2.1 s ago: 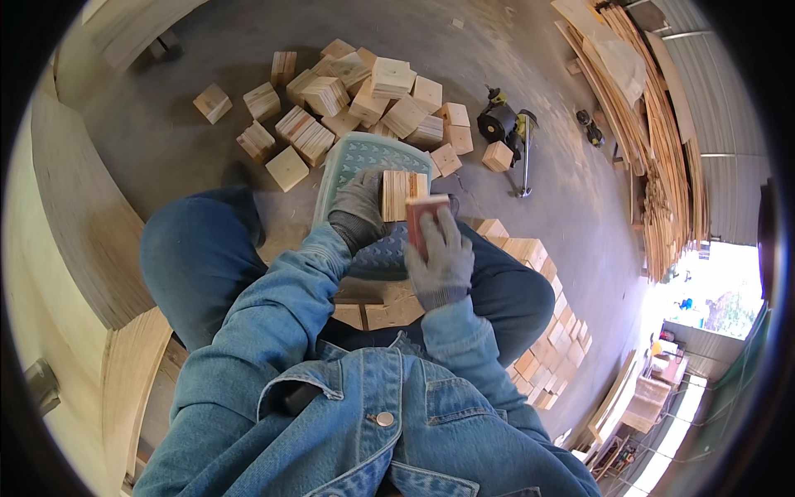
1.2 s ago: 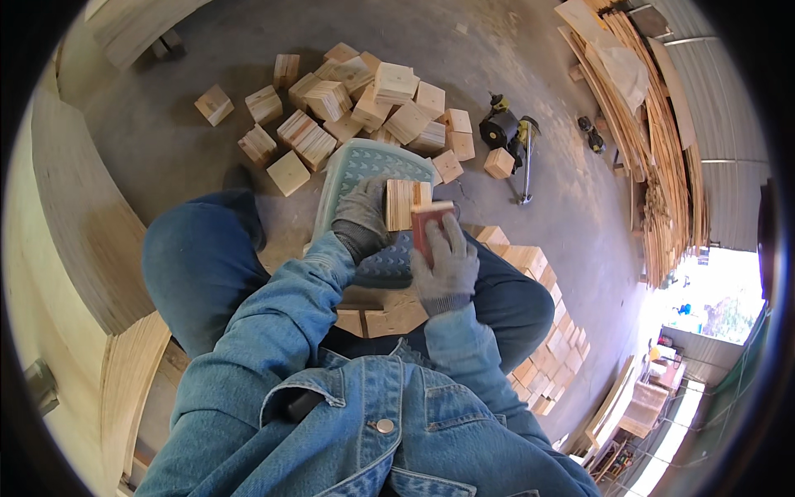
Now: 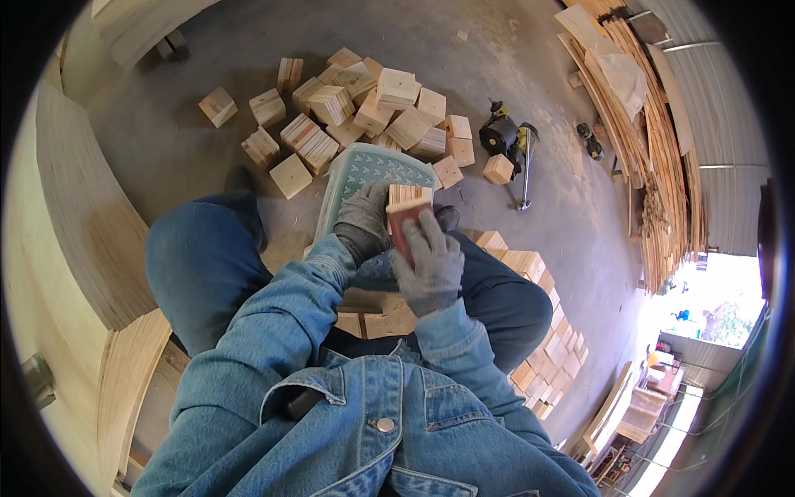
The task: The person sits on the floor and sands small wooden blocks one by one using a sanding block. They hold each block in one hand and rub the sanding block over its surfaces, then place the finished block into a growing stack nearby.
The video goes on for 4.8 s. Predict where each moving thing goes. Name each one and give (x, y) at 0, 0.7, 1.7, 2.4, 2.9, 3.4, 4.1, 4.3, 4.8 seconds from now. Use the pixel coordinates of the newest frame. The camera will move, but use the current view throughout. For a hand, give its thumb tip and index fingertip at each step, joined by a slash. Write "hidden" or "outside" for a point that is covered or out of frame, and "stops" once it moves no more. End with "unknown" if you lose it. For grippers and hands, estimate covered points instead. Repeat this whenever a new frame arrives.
striped plywood cube: (409, 196) (407, 192) (407, 192) (411, 195) (409, 198) (396, 210) (398, 210) (409, 201) (394, 208)
red sanding block: (409, 226) (406, 220) (401, 217) (406, 221) (406, 230) (414, 165) (414, 163) (409, 234) (413, 163)
right hand: (397, 257)/(409, 221) (393, 253)/(404, 216) (393, 251)/(401, 218) (401, 255)/(407, 221) (399, 265)/(407, 231) (403, 192)/(414, 163) (406, 189)/(416, 161) (400, 268)/(408, 233) (402, 192)/(412, 162)

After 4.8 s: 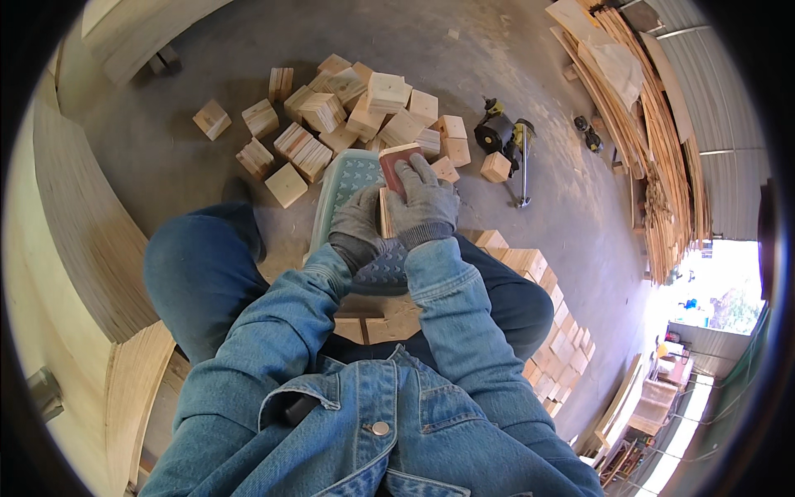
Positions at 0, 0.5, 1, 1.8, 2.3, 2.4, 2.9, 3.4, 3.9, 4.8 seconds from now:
striped plywood cube: (386, 214) (401, 203) (397, 197) (403, 205) (385, 216) (384, 220) (383, 219) (406, 204) (403, 201) (400, 196)
red sanding block: (401, 168) (397, 234) (400, 222) (406, 240) (402, 177) (402, 202) (395, 179) (402, 236) (392, 197) (393, 223)
right hand: (392, 197)/(401, 167) (391, 271)/(396, 236) (392, 260)/(399, 225) (395, 275)/(403, 241) (391, 208)/(403, 177) (392, 235)/(402, 202) (387, 211)/(396, 181) (394, 274)/(400, 239) (383, 234)/(392, 197) (385, 262)/(394, 223)

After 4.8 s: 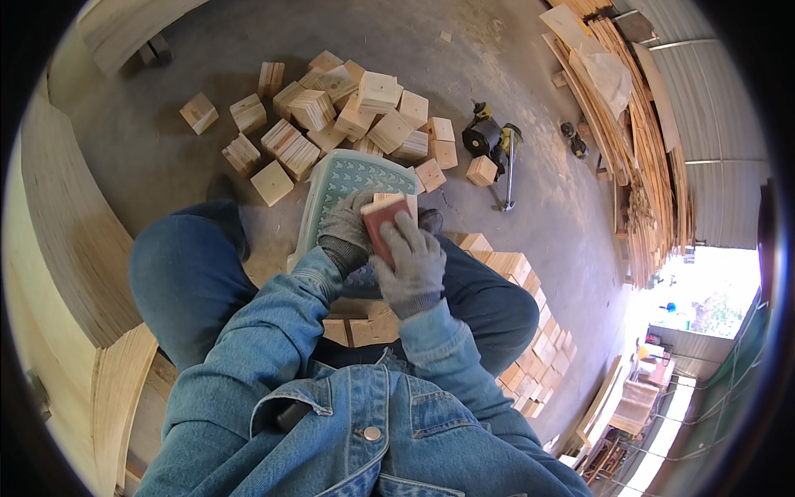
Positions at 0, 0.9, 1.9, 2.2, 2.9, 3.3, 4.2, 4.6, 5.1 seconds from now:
striped plywood cube: (393, 199) (400, 209) (378, 223) (378, 223) (380, 222) (399, 205) (399, 204) (399, 204) (379, 224)
red sanding block: (388, 226) (394, 244) (394, 185) (394, 206) (399, 200) (395, 237) (393, 197) (392, 234) (399, 188)
right hand: (378, 265)/(388, 226) (383, 280)/(391, 245) (383, 221)/(395, 186) (382, 245)/(394, 206) (387, 237)/(400, 199) (386, 273)/(394, 236) (381, 231)/(394, 195) (379, 275)/(393, 234) (385, 226)/(400, 189)

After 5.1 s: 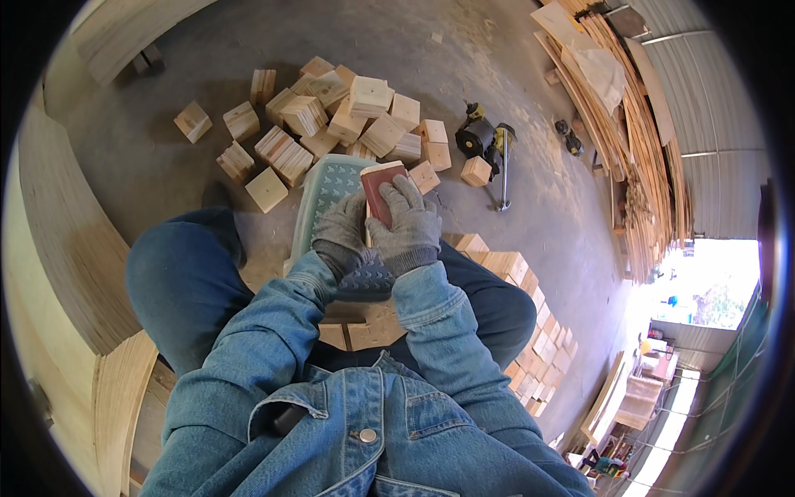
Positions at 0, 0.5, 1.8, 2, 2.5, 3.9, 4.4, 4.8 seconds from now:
striped plywood cube: (369, 226) (386, 204) (384, 221) (380, 220) (380, 221) (348, 224) (364, 230) (364, 228)
red sanding block: (385, 190) (381, 234) (416, 237) (411, 234) (413, 211) (424, 249) stops
left hand: (372, 231)/(367, 194) (377, 233)/(368, 197) (373, 239)/(367, 198) (372, 240)/(364, 196) (374, 240)/(366, 195) (341, 254)/(321, 188) (366, 255)/(362, 196) (366, 256)/(363, 199)
right hand: (373, 229)/(386, 191) (373, 274)/(382, 235) (401, 265)/(419, 230) (397, 266)/(414, 232) (399, 242)/(419, 207) (403, 281)/(430, 250) (408, 283)/(433, 251) (409, 287)/(434, 254)

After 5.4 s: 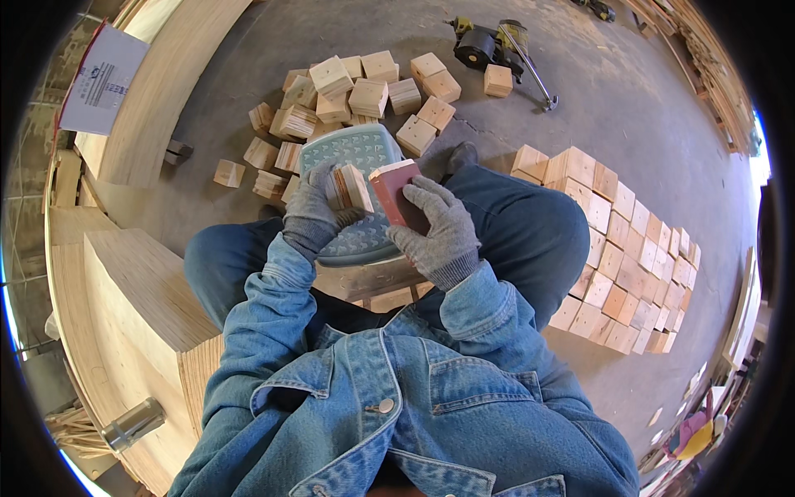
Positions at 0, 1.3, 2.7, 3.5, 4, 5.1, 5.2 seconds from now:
red sanding block: (397, 191) (377, 169) (372, 169) (396, 157) (405, 163) (389, 176) (391, 176)
left hand: (364, 215)/(331, 162) (364, 220)/(332, 167) (362, 221)/(331, 168) (365, 221)/(330, 167) (359, 222)/(327, 168) (348, 232)/(313, 174) (349, 231)/(318, 172)
right hand: (395, 234)/(410, 189) (383, 203)/(379, 169) (378, 200)/(376, 167) (392, 191)/(397, 156) (402, 194)/(415, 160) (390, 207)/(396, 173) (391, 209)/(400, 174)

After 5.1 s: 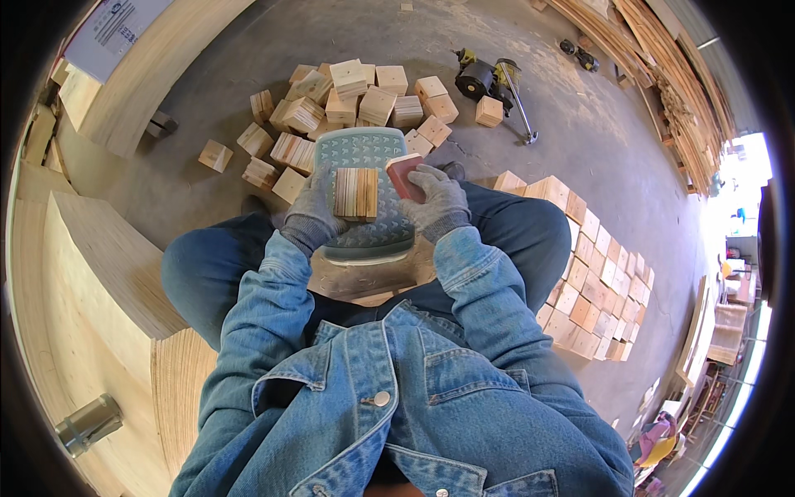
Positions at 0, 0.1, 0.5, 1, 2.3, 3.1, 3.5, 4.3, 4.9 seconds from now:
striped plywood cube: (355, 194) (356, 193) (367, 186) (368, 184) (371, 185) (360, 190) (362, 193) (362, 191) (279, 159)
red sanding block: (406, 176) (408, 177) (413, 175) (388, 194) (421, 158) (409, 161) (401, 171) (399, 175) (386, 182)
left hand: (355, 226)/(326, 164) (355, 225)/(331, 164) (373, 214)/(345, 161) (377, 219)/(350, 164) (373, 216)/(352, 171) (359, 223)/(334, 168) (358, 226)/(335, 168) (355, 222)/(334, 165) (281, 166)/(266, 161)
right hand: (403, 205)/(412, 176) (404, 207)/(416, 176) (409, 203)/(422, 174) (393, 229)/(392, 196) (409, 183)/(426, 156) (401, 174)/(416, 151) (397, 171)/(402, 157) (397, 174)/(398, 160) (381, 198)/(393, 174)

